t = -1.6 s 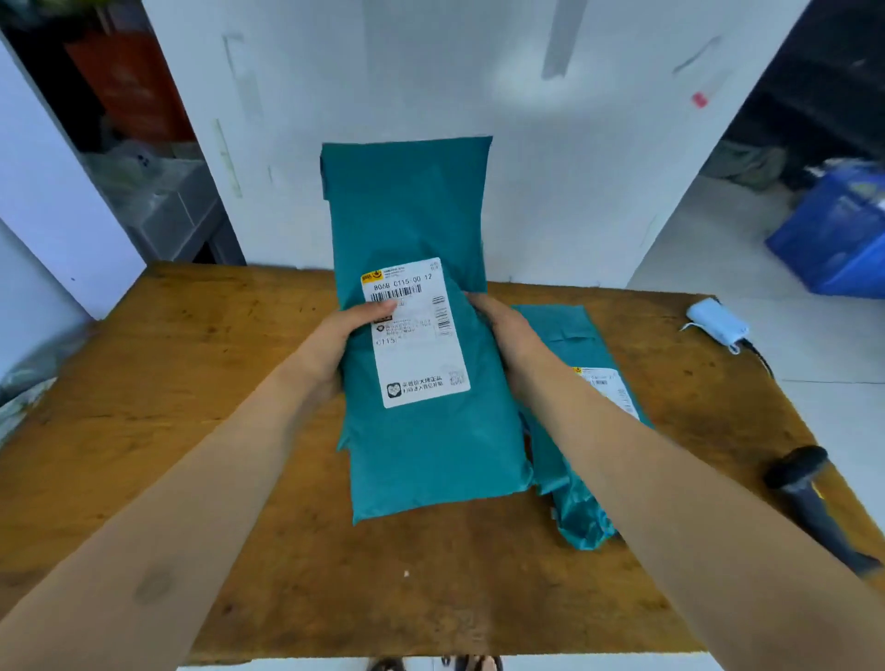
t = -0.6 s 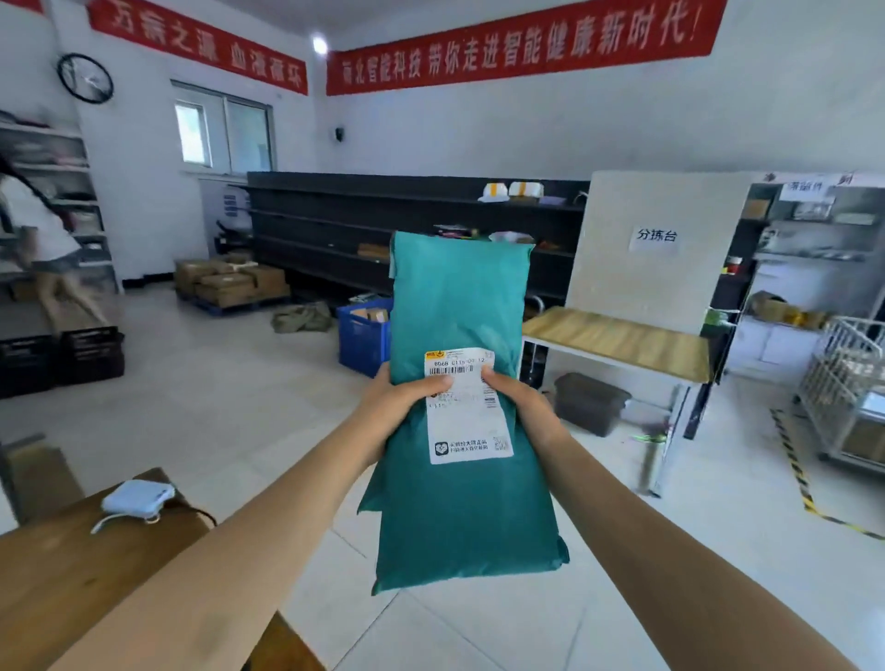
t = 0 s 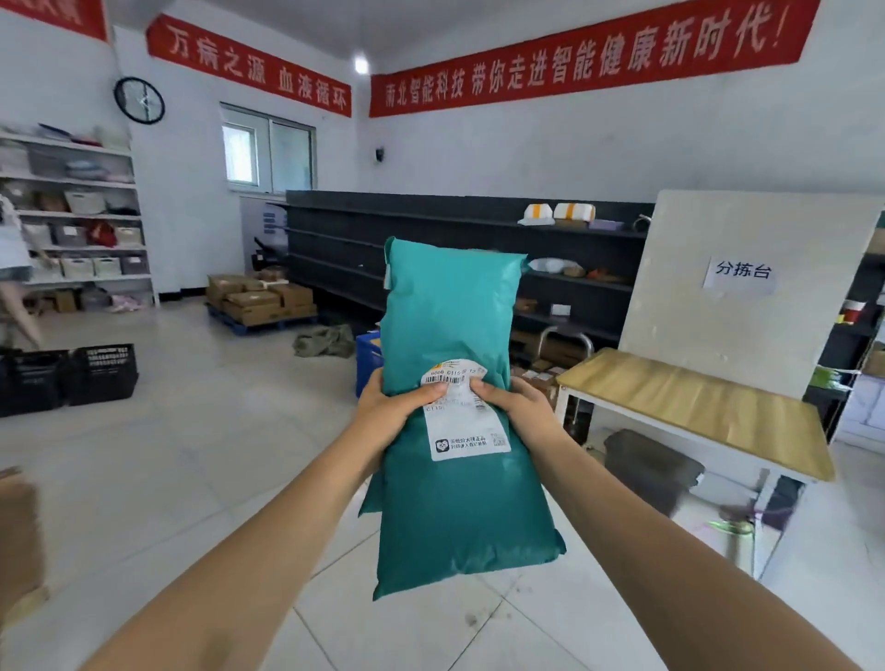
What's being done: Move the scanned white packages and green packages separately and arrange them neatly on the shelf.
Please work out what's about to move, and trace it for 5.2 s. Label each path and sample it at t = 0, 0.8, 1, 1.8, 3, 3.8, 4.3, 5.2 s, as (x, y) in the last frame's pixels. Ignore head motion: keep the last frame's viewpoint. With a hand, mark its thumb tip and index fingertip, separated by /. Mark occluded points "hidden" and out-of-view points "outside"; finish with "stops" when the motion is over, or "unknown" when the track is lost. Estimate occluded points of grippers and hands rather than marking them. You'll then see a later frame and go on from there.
stack of green mailer packages: (456, 415) (201, 293) (125, 289) outside outside hidden hidden hidden
left hand: (451, 389)/(423, 367) (176, 273)/(166, 278) (80, 265)/(92, 273) outside outside outside outside unknown
right hand: (468, 388)/(475, 384) (194, 285)/(189, 292) (120, 277)/(106, 287) outside outside outside outside unknown

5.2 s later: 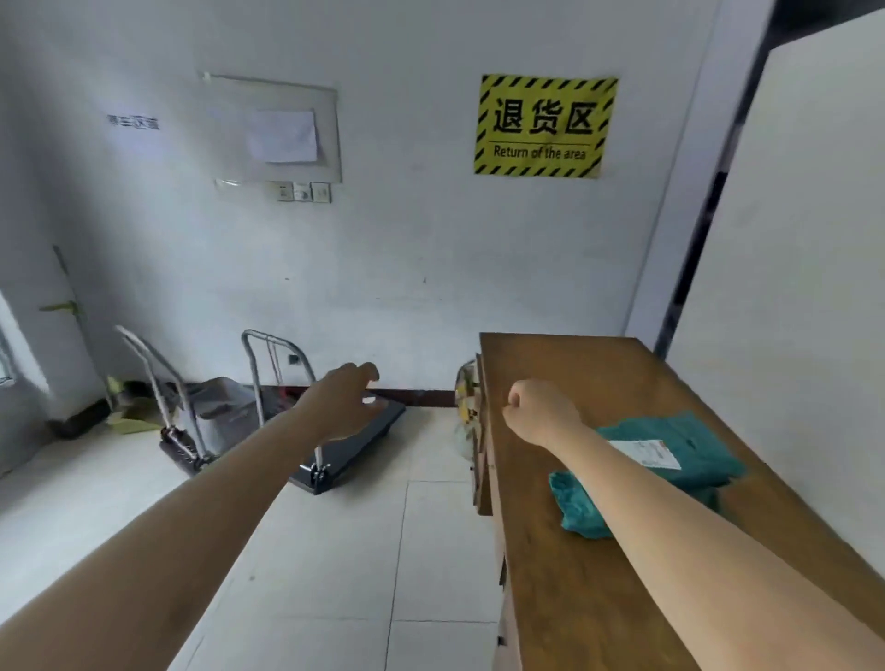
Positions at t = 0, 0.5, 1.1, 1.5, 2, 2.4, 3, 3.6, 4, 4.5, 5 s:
stack of crumpled green mailer packages: (653, 468) (653, 468) (643, 480) (696, 494) outside hidden hidden hidden outside outside outside
left hand: (384, 399)/(374, 375) (560, 402)/(554, 391) (647, 450)/(647, 463) (699, 459)/(709, 472) outside unknown
right hand: (509, 403)/(509, 410) (641, 447)/(652, 463) (668, 463)/(661, 479) (716, 481)/(705, 488) outside unknown

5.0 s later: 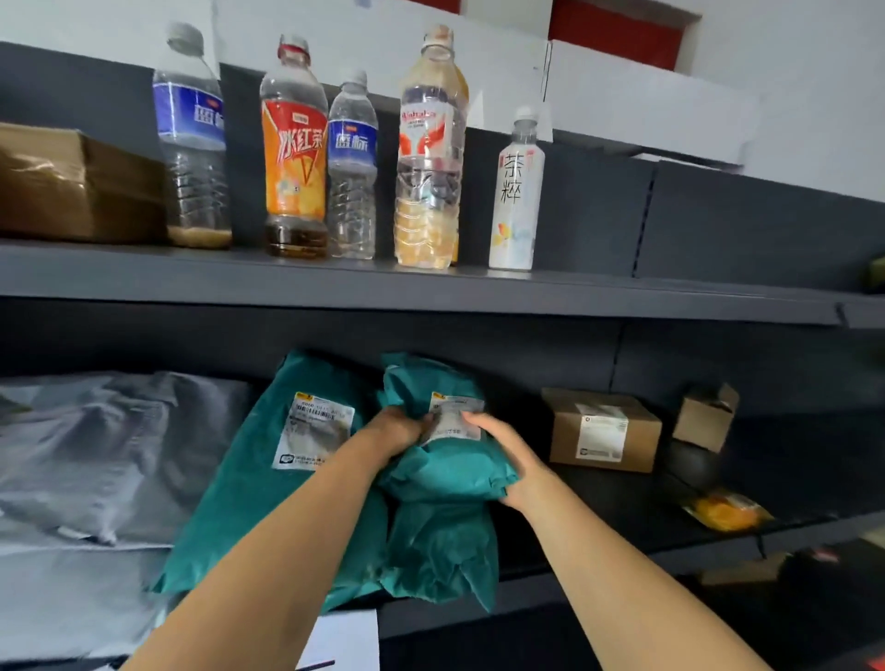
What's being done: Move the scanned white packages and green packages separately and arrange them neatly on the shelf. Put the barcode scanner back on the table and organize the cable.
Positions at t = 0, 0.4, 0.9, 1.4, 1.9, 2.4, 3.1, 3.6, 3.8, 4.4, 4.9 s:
stack of green mailer packages: (283, 470) (283, 470) (283, 470) (283, 470) (283, 470) (283, 470) (283, 470) (300, 471) (302, 479) (207, 587) hidden
stack of crumpled green mailer packages: (442, 463) (435, 474) (489, 634) (489, 634) (525, 500) (498, 483) (452, 471) (444, 471) (437, 473) (415, 493) hidden
left hand: (438, 412)/(419, 418) (391, 421)/(400, 404) (266, 625)/(280, 557) outside (464, 480)/(427, 458) (473, 480)/(418, 461) (422, 464)/(402, 436) (336, 400)/(322, 399) (324, 412)/(310, 412) (119, 487)/(141, 466) unknown
right hand: (460, 416)/(441, 424) (448, 409)/(486, 392) (476, 593)/(485, 567) (555, 654)/(583, 653) (564, 456)/(583, 471) (494, 449)/(495, 447) (458, 443)/(441, 456) (484, 407)/(473, 425) (442, 424)/(438, 435) (157, 467)/(157, 409) unknown

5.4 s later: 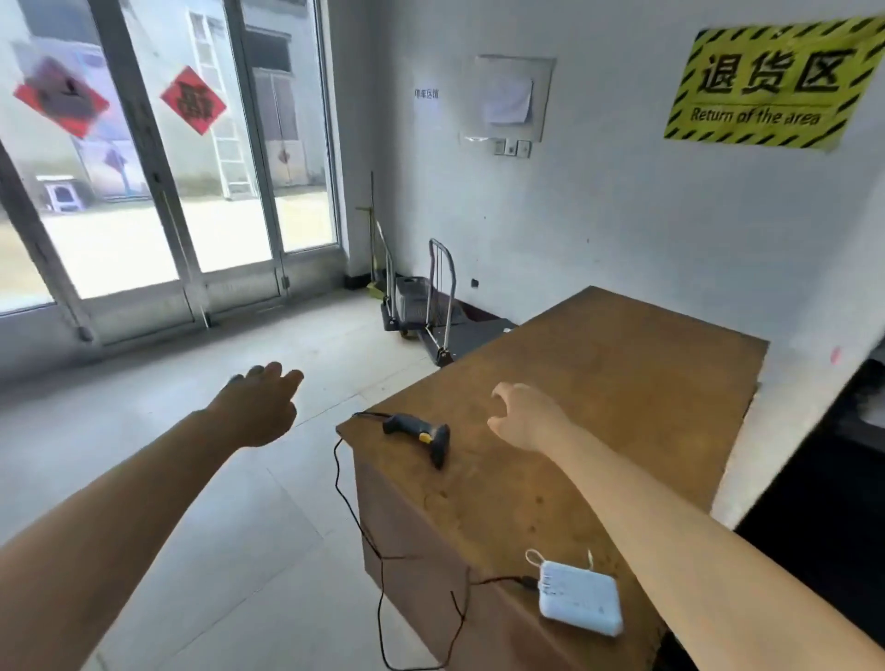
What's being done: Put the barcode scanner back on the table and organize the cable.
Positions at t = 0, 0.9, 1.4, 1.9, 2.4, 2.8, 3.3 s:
black barcode scanner: (420, 433) (420, 433) (420, 433) (420, 433) (425, 437) (476, 422) (494, 413)
left hand: (287, 395)/(293, 375) (348, 333)/(362, 330) (416, 315)/(429, 315) (434, 369)/(454, 381) (407, 425)/(432, 436) (460, 415)/(478, 417) (481, 410)/(492, 408)
right hand: (490, 415)/(493, 389) (403, 360)/(418, 359) (438, 333)/(453, 337) (414, 384)/(421, 399) (389, 414)/(392, 426) (437, 402)/(443, 414) (461, 389)/(459, 399)

